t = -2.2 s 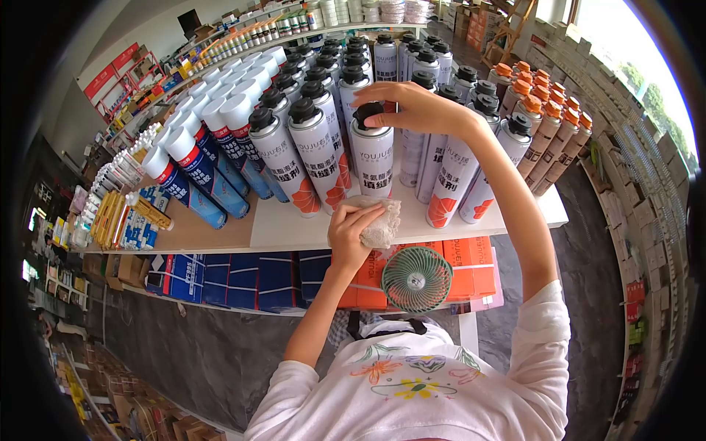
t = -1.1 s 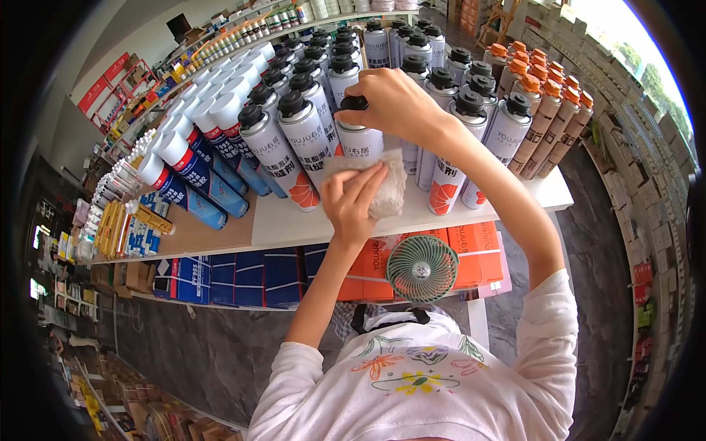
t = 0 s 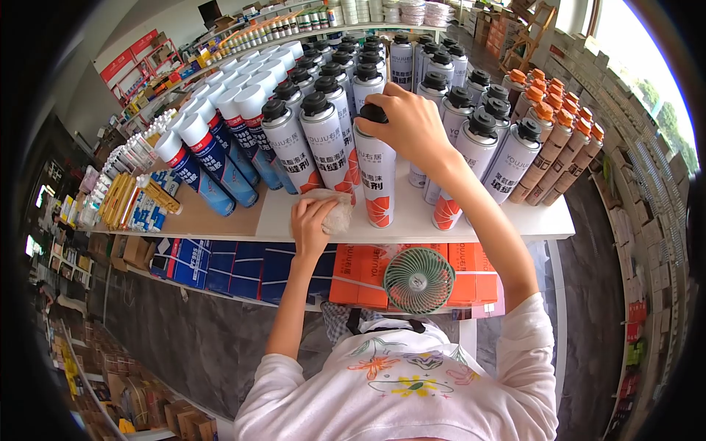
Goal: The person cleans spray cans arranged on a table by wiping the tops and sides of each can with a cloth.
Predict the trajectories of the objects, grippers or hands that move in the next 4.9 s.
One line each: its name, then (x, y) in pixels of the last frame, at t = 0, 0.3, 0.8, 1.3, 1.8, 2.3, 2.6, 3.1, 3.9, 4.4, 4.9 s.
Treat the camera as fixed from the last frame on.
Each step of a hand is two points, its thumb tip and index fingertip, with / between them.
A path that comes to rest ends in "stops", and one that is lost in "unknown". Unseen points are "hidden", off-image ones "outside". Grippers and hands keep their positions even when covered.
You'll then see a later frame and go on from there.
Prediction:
off-white cleaning cloth: (329, 211) (320, 222) stops
white and orange spray can with black cap: (376, 171) (378, 172) (377, 170) (378, 170) (372, 148) (370, 143) (367, 137) stops
white and orange spray can with black cap: (464, 174) (464, 174) (464, 174) (464, 174) (464, 174) (464, 174) (464, 174) (465, 172) (423, 167) (385, 165) (387, 165)
left hand: (328, 217)/(335, 204) (317, 232)/(330, 210) (363, 229)/(358, 199) (380, 233)/(366, 206) (375, 212)/(362, 184) (381, 204)/(367, 177) (391, 224)/(387, 197) (453, 226)/(444, 190) (422, 218)/(406, 194) (396, 216)/(374, 197) (385, 224)/(372, 198)
right hand: (360, 124)/(376, 111) (362, 125)/(377, 108) (382, 226)/(397, 212) (382, 219)/(394, 206) (376, 195)/(387, 186) (377, 192)/(390, 182) (425, 230)/(436, 222) (443, 212)/(472, 202) (411, 209)/(435, 191) (382, 211)/(401, 189) (387, 210)/(402, 187)

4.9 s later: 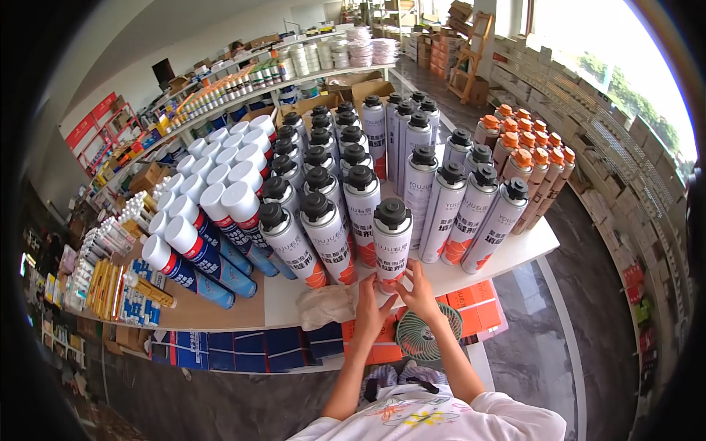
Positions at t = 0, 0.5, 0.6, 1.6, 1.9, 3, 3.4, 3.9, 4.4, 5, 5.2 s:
off-white cleaning cloth: (327, 305) (328, 301) (329, 303) (369, 315) (378, 315) (393, 164) (410, 220) (425, 212) (423, 210) (419, 192) (424, 200)
left hand: (394, 296)/(377, 275) (338, 321)/(334, 301) (333, 319)/(333, 300) (353, 316)/(350, 303) (358, 317)/(358, 311) (372, 209)/(384, 191) (393, 233)/(418, 214) (414, 223)/(430, 198) (403, 225)/(427, 191) (411, 218)/(414, 179) (408, 221)/(411, 184)
right hand: (394, 284)/(404, 260) (403, 299)/(421, 280) (396, 307)/(411, 289) (372, 314)/(372, 302) (377, 313)/(379, 302) (389, 261)/(417, 218) (378, 243)/(392, 216) (375, 243)/(397, 211) (384, 237)/(400, 213) (378, 241)/(397, 218) (380, 240)/(401, 224)

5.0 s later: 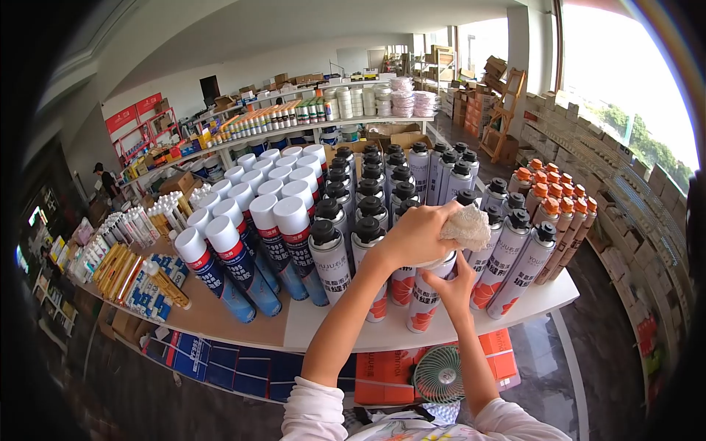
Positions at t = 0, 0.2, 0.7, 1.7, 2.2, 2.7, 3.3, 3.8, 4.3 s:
off-white cleaning cloth: (461, 229) (466, 236) (461, 226) (469, 234) (442, 228) (453, 225) (427, 229) (413, 214) (467, 241)
left hand: (455, 248)/(461, 214) (453, 250)/(460, 215) (450, 243)/(449, 214) (452, 246)/(459, 219) (443, 238)/(435, 207) (452, 236)/(447, 208) (434, 242)/(427, 210) (403, 232)/(418, 183) (452, 248)/(470, 222)
right hand: (420, 270)/(439, 252) (421, 271)/(441, 258) (420, 267)/(437, 248) (408, 321)/(430, 298) (405, 323)/(430, 299) (406, 320)/(432, 298) (405, 319)/(431, 297) (413, 318)/(450, 285) (422, 279)/(448, 250)

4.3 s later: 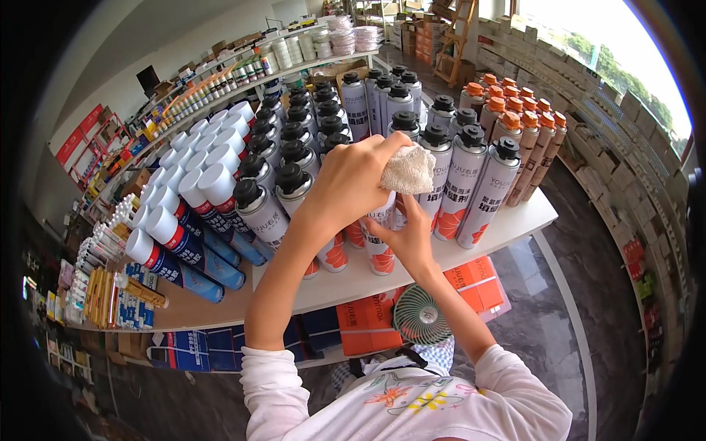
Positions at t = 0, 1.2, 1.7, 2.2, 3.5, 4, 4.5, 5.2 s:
off-white cleaning cloth: (404, 170) (400, 169) (327, 145) (398, 174) (383, 176) (397, 171) (384, 177) (378, 169)
left hand: (387, 181)/(403, 147) (390, 176)/(407, 140) (339, 160)/(330, 127) (386, 183)/(399, 148) (375, 180)/(386, 145) (391, 179)/(395, 146) (383, 181)/(396, 152) (374, 182)/(383, 149)

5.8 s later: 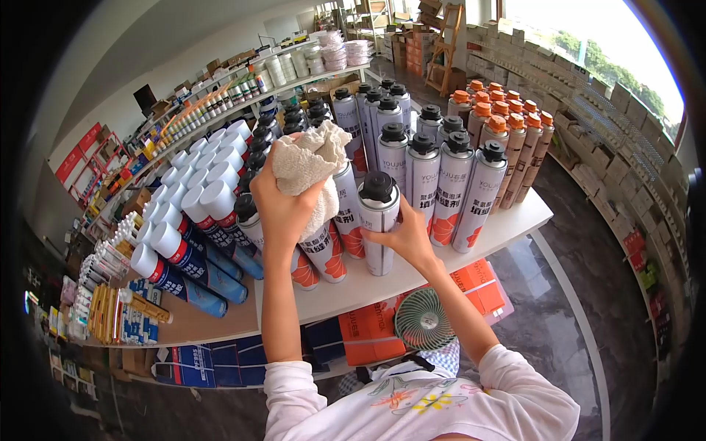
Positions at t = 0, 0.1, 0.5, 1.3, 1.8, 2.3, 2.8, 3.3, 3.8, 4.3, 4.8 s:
off-white cleaning cloth: (310, 168) (321, 179) (382, 196) (372, 204) (365, 206) (392, 204) (393, 204) (331, 213) (375, 206) (364, 170) (326, 214)
white and orange spray can with black cap: (378, 225) (375, 231) (377, 239) (373, 246) (373, 244) (377, 247) (376, 240) (375, 232) (375, 247) (377, 236) (381, 232)
left hand: (326, 172)/(304, 142) (330, 183)/(316, 145) (380, 208)/(389, 168) (367, 214)/(386, 177) (366, 222)/(382, 187) (381, 212)/(393, 178) (391, 211)/(397, 179) (325, 210)/(336, 189) (366, 210)/(382, 172) (367, 174)/(362, 154) (338, 217)/(325, 196)
right hand: (365, 234)/(381, 196) (361, 240)/(377, 202) (358, 244)/(373, 208) (357, 244)/(374, 204) (355, 242)/(370, 209) (359, 240)/(375, 206) (356, 238)/(374, 203) (360, 244)/(377, 203) (358, 244)/(378, 198) (358, 241)/(380, 201) (376, 242)/(372, 204)

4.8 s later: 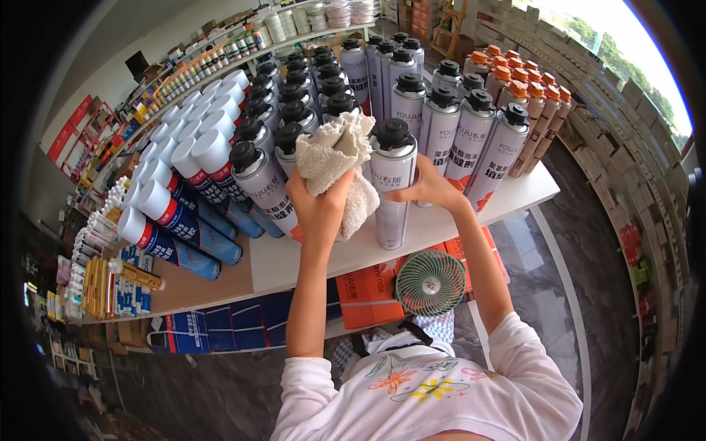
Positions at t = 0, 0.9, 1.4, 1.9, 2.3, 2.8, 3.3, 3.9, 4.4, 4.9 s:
off-white cleaning cloth: (336, 163) (397, 164) (324, 191) (379, 139) (382, 180) (403, 146) (387, 149) (350, 145) (432, 167) (418, 188)
white and orange spray can with black cap: (393, 187) (392, 206) (393, 187) (395, 187) (402, 183) (390, 193) (402, 188) (408, 180) (403, 181) (397, 182)
left hand: (350, 167)/(336, 143) (393, 180)/(379, 135) (327, 194)/(310, 161) (371, 152)/(373, 119) (383, 195)/(384, 155) (387, 157)/(406, 118) (408, 162)/(401, 125) (367, 147)/(352, 117) (430, 179)/(438, 143) (421, 190)/(409, 158)
right hand: (388, 198)/(383, 157) (370, 186)/(402, 153) (373, 190)/(397, 152) (380, 187)/(397, 146) (380, 178)/(408, 147) (363, 189)/(398, 156) (381, 187)/(420, 152) (389, 187)/(404, 149) (381, 193)/(390, 162) (384, 187)/(407, 154)

